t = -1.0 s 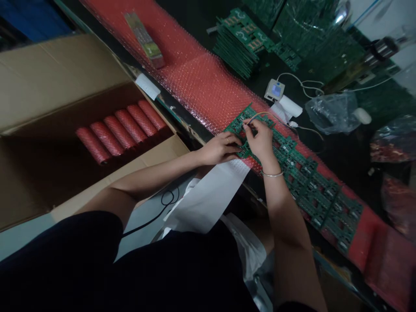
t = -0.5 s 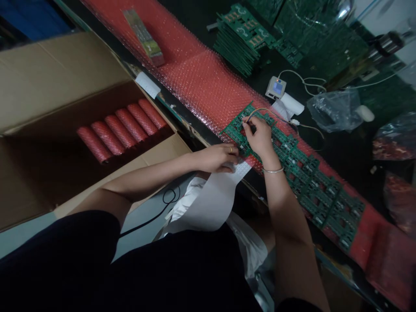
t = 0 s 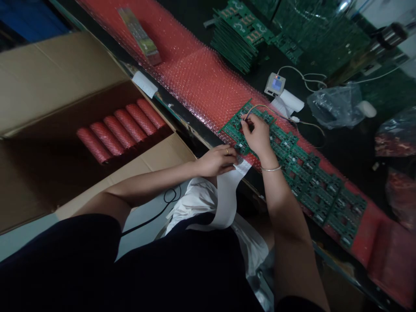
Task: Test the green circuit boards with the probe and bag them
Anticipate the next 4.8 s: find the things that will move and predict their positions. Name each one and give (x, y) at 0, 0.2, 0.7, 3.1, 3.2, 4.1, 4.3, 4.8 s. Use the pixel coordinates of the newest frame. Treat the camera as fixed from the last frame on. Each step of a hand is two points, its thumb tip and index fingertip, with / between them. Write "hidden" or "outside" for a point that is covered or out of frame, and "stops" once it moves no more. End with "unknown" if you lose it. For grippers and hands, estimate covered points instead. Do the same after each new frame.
test probe with white cable: (246, 117) (246, 117) (246, 117) (300, 118) stops
red bubble wrap bundle: (394, 258) (394, 258) (394, 258) (394, 258) (394, 258) (392, 247) (394, 246) (408, 245)
green circuit board: (346, 216) (346, 216) (346, 216) (346, 216) (346, 216) (346, 216) (355, 214) (367, 221)
left hand: (237, 168)/(237, 167) (237, 167)/(237, 168) (235, 169)/(234, 171) (261, 134)/(269, 126) (292, 154)/(292, 141) (374, 268)/(384, 235) (343, 236)/(349, 204) (348, 244)/(363, 216)
right hand: (241, 120)/(239, 121) (242, 120)/(239, 121) (243, 119)/(241, 120) (347, 159)/(356, 154) (382, 205)/(388, 201) (396, 252)/outside (397, 250)/outside outside

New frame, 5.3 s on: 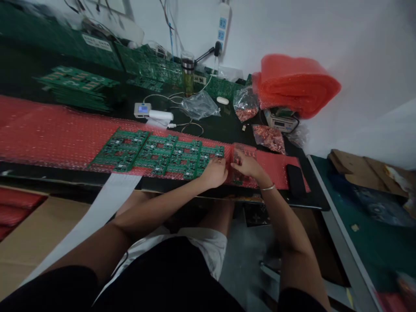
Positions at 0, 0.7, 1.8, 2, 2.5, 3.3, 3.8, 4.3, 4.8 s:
red bubble wrap bundle: (244, 165) (241, 162) (208, 155) (203, 161) (220, 160) (213, 157) (182, 157) (190, 159) (216, 158)
green circuit board: (185, 158) (185, 158) (189, 160) (183, 159) (195, 158) (197, 163) (185, 161) hidden hidden
green circuit board: (156, 153) (156, 153) (156, 153) (156, 153) (156, 153) (156, 153) (151, 155) (152, 154) (188, 163)
left hand: (226, 170)/(226, 166) (215, 182)/(218, 161) (190, 188)/(197, 155) (191, 189)/(195, 156) (208, 182)/(209, 164) (195, 180)/(201, 163) (175, 183)/(179, 153) (185, 192)/(184, 163) (194, 177)/(195, 158)
right hand: (234, 162)/(236, 149) (244, 161)/(245, 149) (198, 162)/(205, 138) (197, 155)/(208, 142) (225, 159)/(227, 160) (216, 155)/(220, 144) (179, 160)/(190, 133) (200, 154)/(200, 157) (223, 156)/(232, 139)

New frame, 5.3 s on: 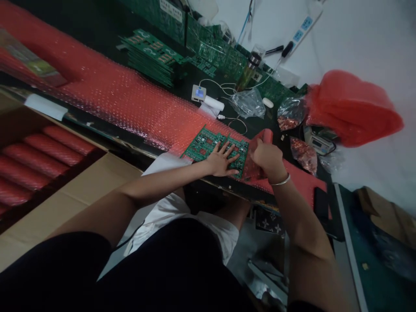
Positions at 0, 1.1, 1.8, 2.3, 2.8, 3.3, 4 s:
red bubble wrap bundle: (258, 156) (243, 156) (256, 157) (229, 147) (230, 152) (294, 116) (279, 126)
green circuit board: (204, 147) (210, 144) (230, 155) hidden hidden hidden hidden
left hand: (237, 173)/(239, 155) (233, 161)/(229, 149) (226, 163)/(230, 148) (214, 146)/(221, 134) (215, 139)/(212, 143) (273, 114)/(287, 91) (275, 120)/(274, 112)
right hand: (254, 152)/(258, 144) (246, 150)/(246, 151) (256, 153)/(261, 139) (216, 144)/(230, 127) (233, 148)/(233, 150) (287, 120)/(309, 113) (276, 129)/(285, 126)

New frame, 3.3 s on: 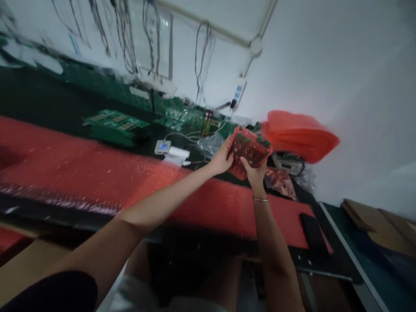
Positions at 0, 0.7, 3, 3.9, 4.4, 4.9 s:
red bubble wrap bundle: (249, 151) (245, 160) outside outside outside hidden
left hand: (231, 153)/(235, 133) (239, 156)/(237, 149) outside outside outside/(145, 296) unknown
right hand: (243, 156)/(262, 146) (242, 164)/(252, 158) unknown

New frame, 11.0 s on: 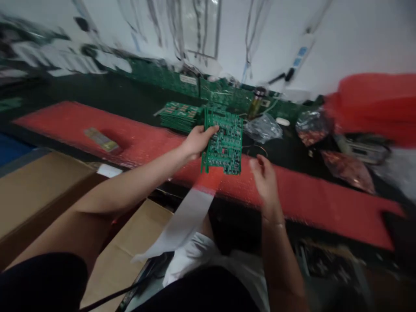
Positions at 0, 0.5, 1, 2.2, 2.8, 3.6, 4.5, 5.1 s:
green circuit board: (224, 143) (323, 184) (326, 199) (326, 199) (326, 199) (325, 196) (321, 204) (321, 204)
green circuit board: hidden (277, 193) (285, 202) (295, 194) stops
green circuit board: hidden (272, 176) (283, 186) (274, 174) (266, 189) stops
green circuit board: hidden hidden hidden hidden (232, 177) (241, 178) stops
green circuit board: hidden hidden hidden hidden hidden hidden (183, 113) (209, 127)
left hand: (218, 123)/(217, 130) (270, 156)/(269, 167) (284, 184)/(277, 180) unknown
right hand: (252, 163)/(252, 161) (334, 189)/(327, 191) (287, 205)/(291, 200) (274, 177)/(273, 169) (266, 187)/(265, 181) (310, 200)/(316, 193) (311, 215)/(312, 202) (295, 205)/(309, 192)

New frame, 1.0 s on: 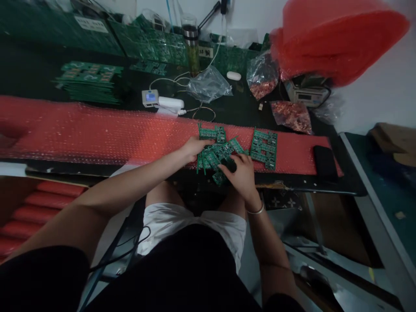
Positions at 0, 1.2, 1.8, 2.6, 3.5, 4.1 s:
green circuit board: (264, 148) (264, 148) (264, 148) (263, 146) (254, 154) (254, 154)
green circuit board: (226, 159) (236, 151) stops
green circuit board: (212, 144) (200, 133) (204, 151) stops
green circuit board: hidden hidden hidden hidden (77, 75) (109, 87)
right hand: (224, 162)/(231, 157) (207, 137)/(208, 129) (209, 150)/(210, 144) (252, 153)/(260, 146) (247, 166)/(249, 154) (228, 160)/(239, 144)

